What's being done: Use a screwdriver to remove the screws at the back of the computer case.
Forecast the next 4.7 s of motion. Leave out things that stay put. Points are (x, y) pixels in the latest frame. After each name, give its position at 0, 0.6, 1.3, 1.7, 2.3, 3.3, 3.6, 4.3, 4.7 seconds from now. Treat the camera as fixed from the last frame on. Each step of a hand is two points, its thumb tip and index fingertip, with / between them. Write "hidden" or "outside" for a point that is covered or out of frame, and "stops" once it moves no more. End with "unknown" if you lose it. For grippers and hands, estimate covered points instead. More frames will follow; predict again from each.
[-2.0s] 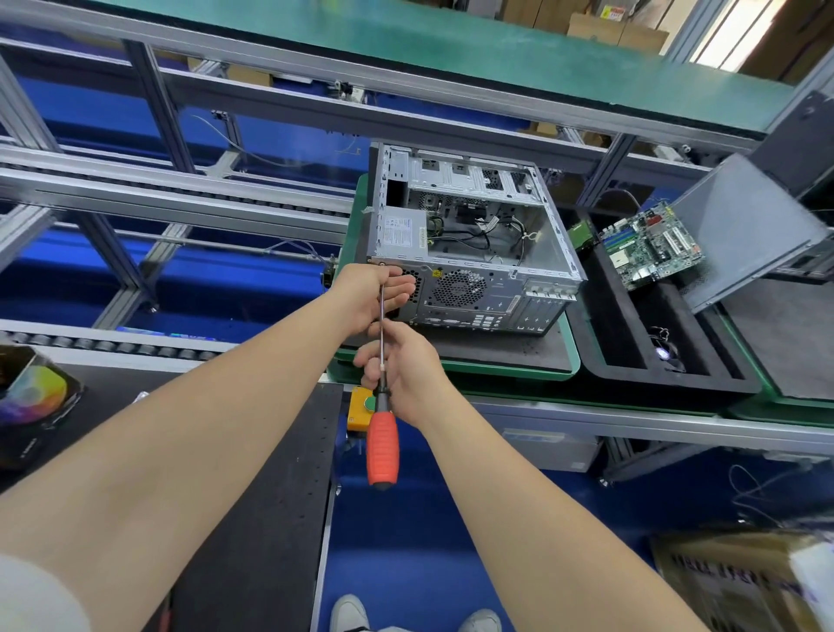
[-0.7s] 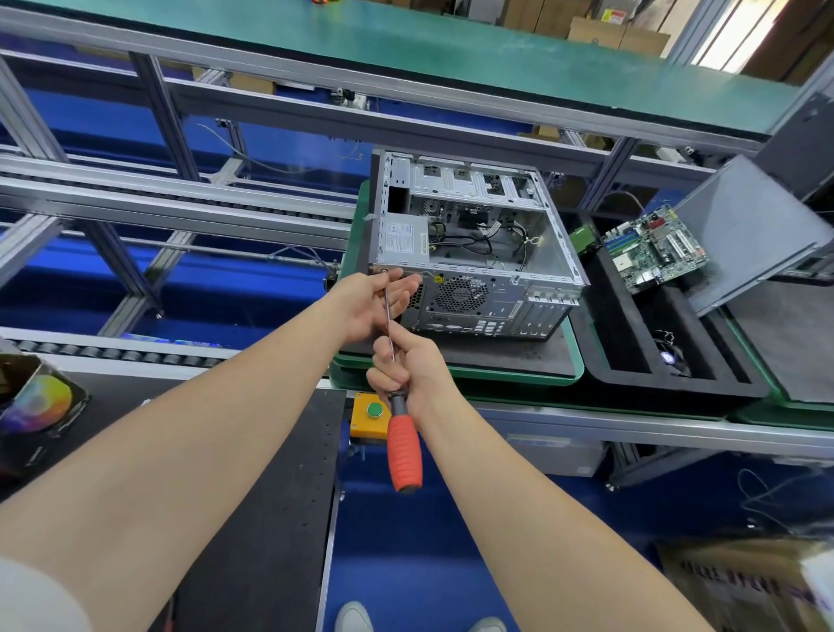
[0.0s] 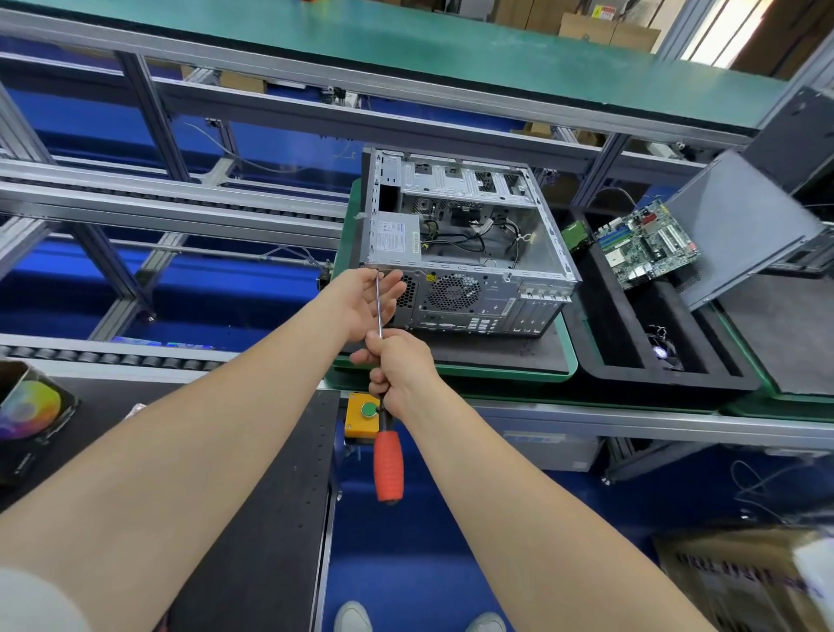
red-handled screwdriver: (384, 397) (381, 396) (375, 397) (405, 389) (383, 395) (481, 401) (596, 396) (631, 363) (554, 312)
left hand: (381, 274)/(392, 276) (379, 279)/(399, 281) (382, 282)/(390, 278) (383, 279)/(393, 272) (380, 274)/(399, 276) (473, 320)/(480, 325) (603, 331)/(612, 345) (637, 292)/(643, 310) (543, 209)/(554, 207)
right hand: (371, 340)/(365, 340) (374, 329)/(362, 342) (363, 342)/(357, 345) (385, 324)/(376, 328) (372, 330)/(367, 336) (487, 345)/(472, 356) (608, 344)/(595, 356) (639, 315)/(629, 324) (553, 248)/(544, 264)

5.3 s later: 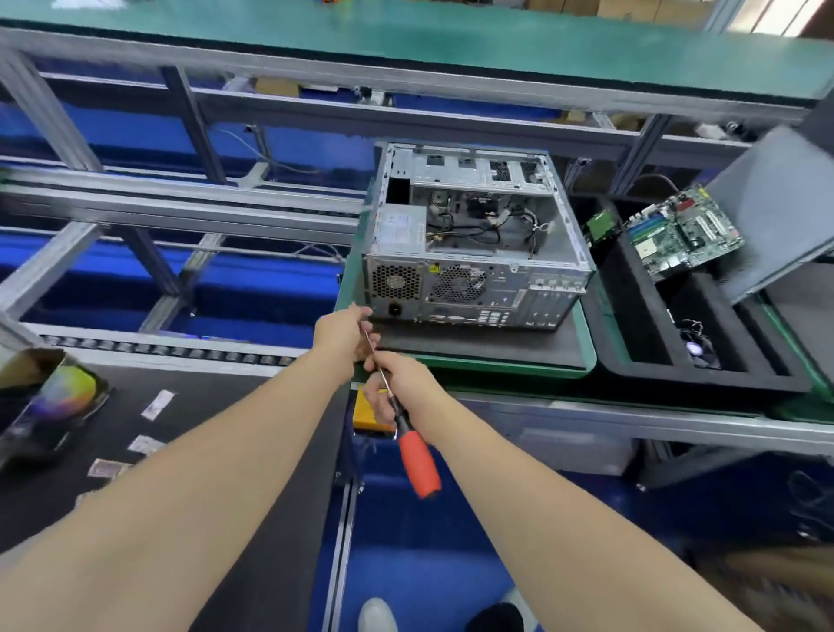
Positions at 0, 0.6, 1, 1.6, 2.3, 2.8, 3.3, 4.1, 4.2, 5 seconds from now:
red-handled screwdriver: (396, 409) (422, 422) (429, 432) (424, 454) (416, 464) (419, 459) (423, 460) (409, 461) stops
open grey computer case: (472, 235) (472, 235) (471, 235) (467, 253) stops
left hand: (357, 311)/(369, 316) (403, 321)/(411, 313) (458, 260)/(447, 251) (453, 281)/(442, 271) (400, 366)/(413, 367) (405, 358)/(417, 356) (410, 359)/(417, 354) (406, 356)/(419, 354) (405, 357)/(419, 355) (408, 361)/(417, 362)
right hand: (373, 362)/(366, 376) (414, 388)/(405, 401) (424, 396)/(419, 410) (422, 409)/(422, 433) (412, 416)/(412, 444) (412, 412)/(413, 440) (417, 414)/(417, 442) (410, 407)/(392, 407) (412, 411)/(395, 415) (405, 402)/(395, 407)

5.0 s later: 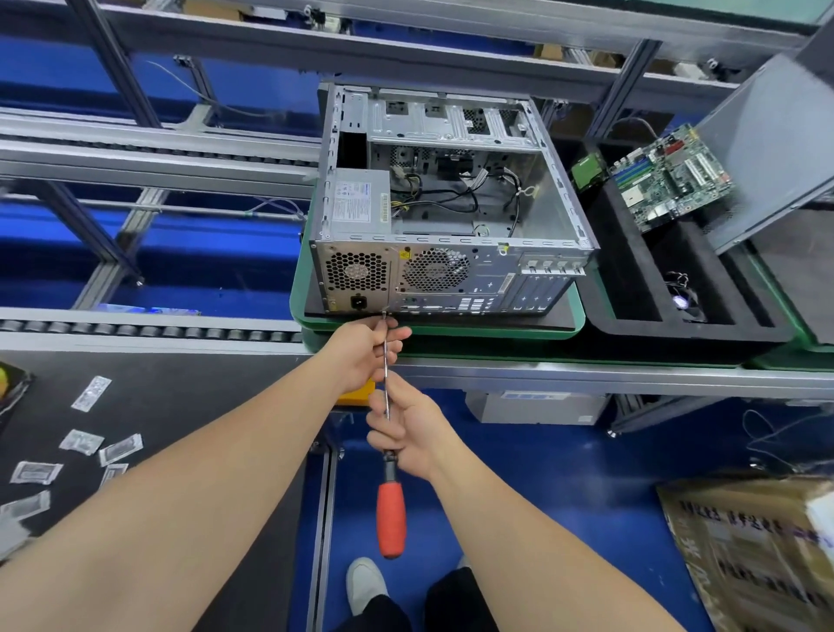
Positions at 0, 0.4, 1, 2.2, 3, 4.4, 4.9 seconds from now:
red-handled screwdriver: (388, 443) (408, 415) (380, 438) (401, 433) (391, 439) (387, 437) (397, 437)
right hand: (383, 377)/(372, 383) (399, 376)/(388, 389) (379, 391)/(365, 394) (395, 393)/(387, 426) (383, 389)/(370, 410) (388, 381)/(371, 406) (392, 377)/(381, 396)

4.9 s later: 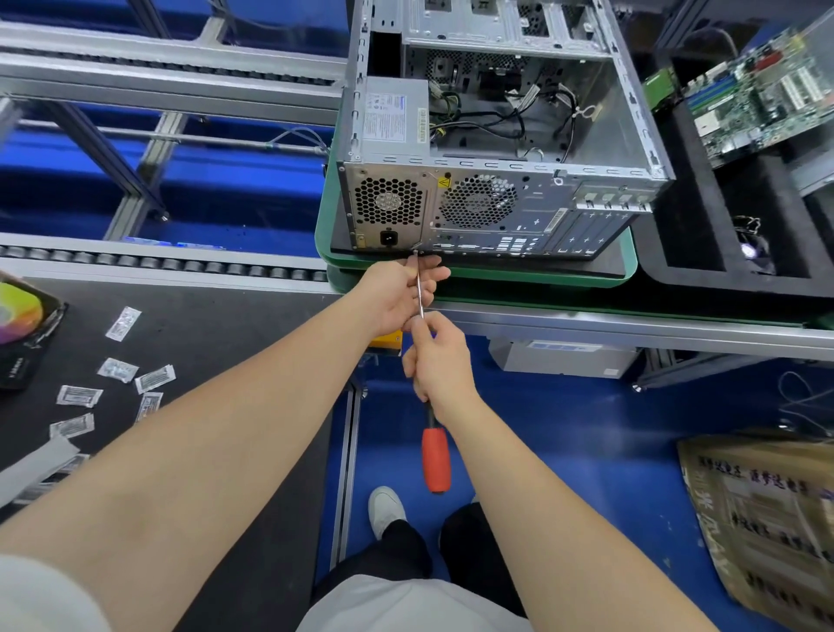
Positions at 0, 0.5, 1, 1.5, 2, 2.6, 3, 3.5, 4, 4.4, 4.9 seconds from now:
red-handled screwdriver: (426, 381) (425, 382) (429, 379) (432, 381) (427, 379) (440, 376) (566, 330) (735, 298) (721, 244) (575, 203) (394, 351)
left hand: (414, 267)/(437, 268) (414, 274)/(434, 265) (413, 268)/(437, 265) (418, 268)/(435, 261) (424, 257)/(429, 261) (428, 251)/(448, 264) (563, 277)/(564, 288) (725, 243)/(722, 252) (799, 129)/(793, 167) (569, 7)/outside (323, 229)/(334, 228)
right hand: (423, 320)/(411, 339) (425, 313)/(407, 330) (423, 320)/(416, 334) (424, 311)/(414, 330) (418, 318)/(406, 324) (432, 322)/(423, 344) (579, 274)/(557, 299) (754, 239)/(728, 261) (733, 192)/(720, 193) (578, 86)/(541, 147) (355, 291)/(350, 320)

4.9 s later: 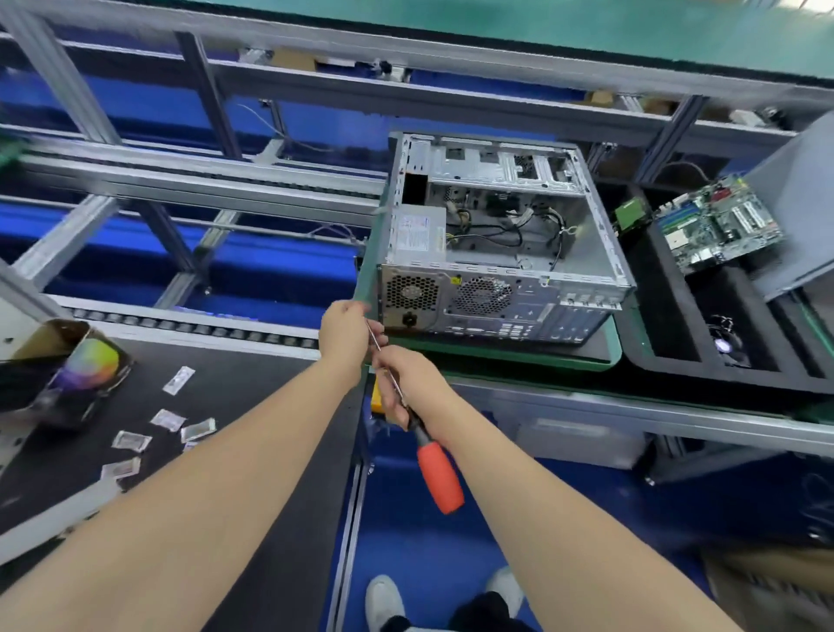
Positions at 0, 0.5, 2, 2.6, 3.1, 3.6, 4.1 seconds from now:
red-handled screwdriver: (409, 414) (411, 435) (372, 439) (383, 439) (397, 434) stops
left hand: (358, 311)/(366, 310) (392, 337)/(394, 325) (381, 344)/(398, 335) (385, 337)/(393, 333) (386, 336)/(402, 333) stops
right hand: (381, 361)/(376, 384) (398, 385)/(394, 393) (378, 380)/(367, 391) (383, 376)/(368, 389) (390, 381)/(378, 404) (386, 370)/(371, 381) (387, 378)/(375, 396)

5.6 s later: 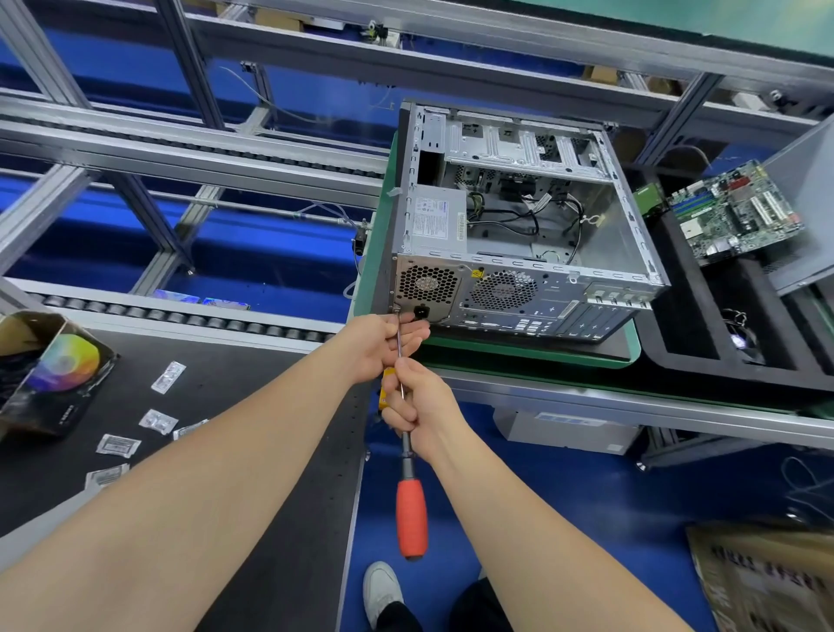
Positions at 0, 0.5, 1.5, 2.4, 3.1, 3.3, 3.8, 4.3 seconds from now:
red-handled screwdriver: (405, 438) (397, 440) (390, 438) (401, 441) (414, 448) (436, 449) (580, 448) (718, 414)
left hand: (397, 327)/(413, 320) (399, 323)/(414, 324) (401, 320)/(411, 322) (401, 315)/(412, 323) (409, 319)/(417, 327) (439, 325)/(447, 332) (618, 339)/(620, 349) (711, 320)/(712, 326)
right hand: (399, 365)/(387, 369) (393, 363)/(379, 376) (392, 370)/(380, 380) (394, 371)/(386, 375) (404, 378)/(398, 383) (430, 382)/(425, 389) (580, 397)/(582, 392) (719, 358)/(711, 364)

